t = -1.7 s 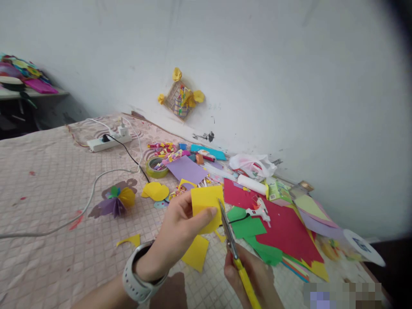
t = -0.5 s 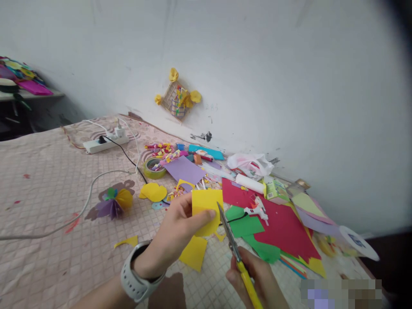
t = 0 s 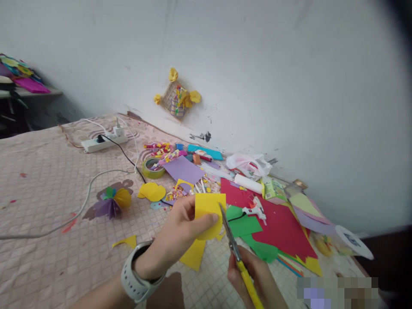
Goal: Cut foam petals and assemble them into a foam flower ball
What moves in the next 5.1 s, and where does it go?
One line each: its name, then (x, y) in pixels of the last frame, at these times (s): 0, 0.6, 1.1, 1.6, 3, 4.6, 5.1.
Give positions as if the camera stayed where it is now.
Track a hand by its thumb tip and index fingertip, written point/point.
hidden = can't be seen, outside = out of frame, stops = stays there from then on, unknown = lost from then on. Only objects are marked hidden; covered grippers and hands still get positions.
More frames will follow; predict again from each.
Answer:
scissors with yellow and red handles: (239, 262) (240, 262) (244, 262) hidden (231, 270) hidden (237, 262)
yellow foam petal piece: (210, 213) (210, 214) (214, 222) (211, 217) (199, 202) (210, 220) (210, 220)
left hand: (224, 215)/(222, 215) (225, 217)/(222, 217) (230, 228)/(224, 227) (225, 221)/(221, 218) (206, 198)/(201, 204) (220, 215)/(214, 224) (221, 216)/(214, 223)
right hand: (226, 264)/(229, 274) (229, 265)/(232, 276) (235, 275)/(231, 274) unknown

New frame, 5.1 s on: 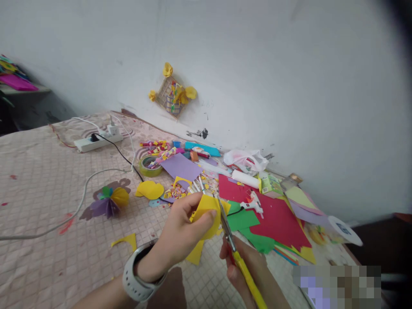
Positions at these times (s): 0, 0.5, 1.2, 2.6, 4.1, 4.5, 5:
scissors with yellow and red handles: (236, 254) (236, 254) (238, 255) (246, 259) (283, 228) (251, 220) (237, 247)
yellow foam petal piece: (208, 215) (208, 214) (208, 216) (208, 222) (215, 230) (218, 229) (198, 203)
left hand: (219, 210)/(212, 218) (219, 210)/(214, 217) (222, 213)/(215, 218) (224, 218)/(219, 221) (225, 232)/(216, 238) (226, 233)/(216, 241) (207, 198)/(197, 206)
right hand: (222, 266)/(221, 264) (221, 263)/(224, 266) (224, 264)/(230, 269) (232, 268)/(241, 272) (240, 238)/(249, 232) (224, 227)/(232, 224) (221, 253)/(219, 242)

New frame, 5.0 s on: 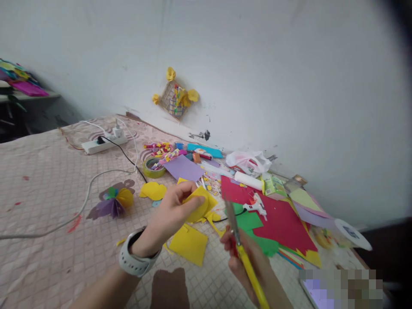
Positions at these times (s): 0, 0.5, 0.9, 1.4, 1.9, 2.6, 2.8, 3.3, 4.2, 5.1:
scissors with yellow and red handles: (239, 248) (232, 255) (238, 253) (241, 253) (241, 254) (242, 253) (242, 254) (246, 254) stops
yellow foam petal piece: (200, 203) (200, 210) (209, 220) (210, 222) (210, 224) (210, 224) (211, 224) (211, 226) stops
left hand: (209, 198)/(199, 206) (212, 202)/(201, 210) (222, 217)/(210, 220) (224, 219)/(211, 223) (224, 220)/(211, 224) (225, 219)/(212, 224) (225, 220)/(213, 225) (227, 220)/(213, 225) (224, 219)/(217, 225) (226, 219)/(219, 226)
right hand: (224, 254)/(222, 243) (222, 267)/(216, 265) (226, 261)/(223, 262) (231, 261)/(228, 264) (230, 262)/(229, 264) (230, 262)/(229, 263) (230, 262)/(230, 264) (234, 266)/(236, 265) (232, 264)/(232, 265) (234, 265)/(236, 266)

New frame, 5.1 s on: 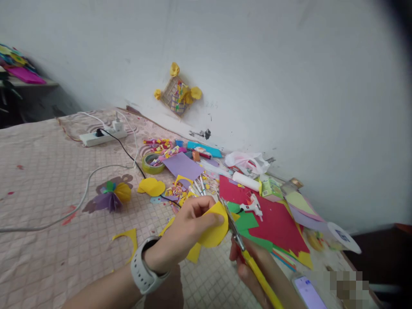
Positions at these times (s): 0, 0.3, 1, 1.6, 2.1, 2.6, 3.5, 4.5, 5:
scissors with yellow and red handles: (245, 252) (247, 254) (250, 255) (250, 255) (250, 255) (252, 256) (284, 258) (255, 221) (226, 260)
yellow foam petal piece: (214, 225) (213, 226) (211, 226) (211, 227) (211, 227) (212, 228) (213, 225) (213, 218) (193, 195)
left hand: (226, 218)/(218, 224) (227, 220)/(220, 225) (225, 221)/(214, 224) (224, 221)/(213, 224) (224, 223)/(214, 224) (224, 224)/(212, 225) (225, 224)/(209, 226) (230, 221)/(222, 227) (206, 191)/(199, 199)
right hand: (231, 263)/(233, 264) (234, 264)/(239, 267) (236, 266)/(246, 271) (237, 267)/(245, 272) (234, 264)/(245, 270) (237, 266)/(248, 272) (271, 270)/(271, 265) (227, 219)/(231, 221) (220, 269)/(209, 268)

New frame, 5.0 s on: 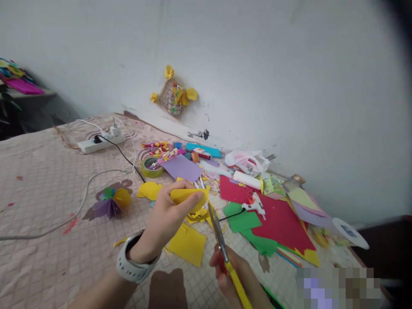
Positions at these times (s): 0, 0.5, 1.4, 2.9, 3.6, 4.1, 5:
scissors with yellow and red handles: (227, 264) (223, 256) (233, 248) (237, 251) stops
yellow foam petal piece: (191, 198) (191, 200) (201, 211) (203, 214) (203, 214) (203, 213) (168, 206)
left hand: (203, 193)/(197, 202) (206, 194)/(199, 205) (217, 207)/(206, 216) (216, 212)/(207, 222) (216, 212)/(207, 221) (217, 213)/(206, 222) (177, 202)/(175, 203)
right hand: (221, 273)/(211, 272) (206, 261)/(210, 258) (225, 254)/(216, 255) (228, 263)/(225, 261) (228, 263)/(228, 264) (229, 262)/(230, 265) (228, 236)/(225, 257)

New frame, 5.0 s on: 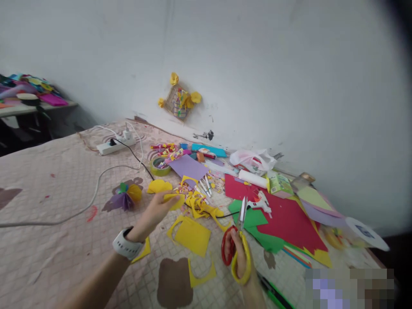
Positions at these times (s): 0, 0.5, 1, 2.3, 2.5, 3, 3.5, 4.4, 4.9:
scissors with yellow and red handles: (239, 243) (243, 247) (260, 279) (236, 270) stops
yellow foam petal piece: (174, 201) (162, 198) (158, 202) stops
yellow foam rectangle: (192, 235) (192, 235) (201, 240) (205, 205) (219, 207) (244, 192) (235, 186) (234, 212) (242, 202)
left hand: (182, 196)/(181, 198) (171, 190)/(172, 185) (193, 250)/(199, 225) (198, 202)/(198, 210) (209, 205)/(212, 209) (234, 200)/(233, 220) (214, 188)/(215, 189) (199, 199)/(200, 205) (231, 200)/(228, 208)
right hand: (231, 229)/(228, 249) (240, 230)/(229, 246) (241, 282)/(244, 278) (227, 262)/(223, 243) (228, 226)/(220, 210) (241, 203)/(238, 208) (236, 201)/(232, 211) (234, 202)/(234, 217) (231, 225)/(228, 211)

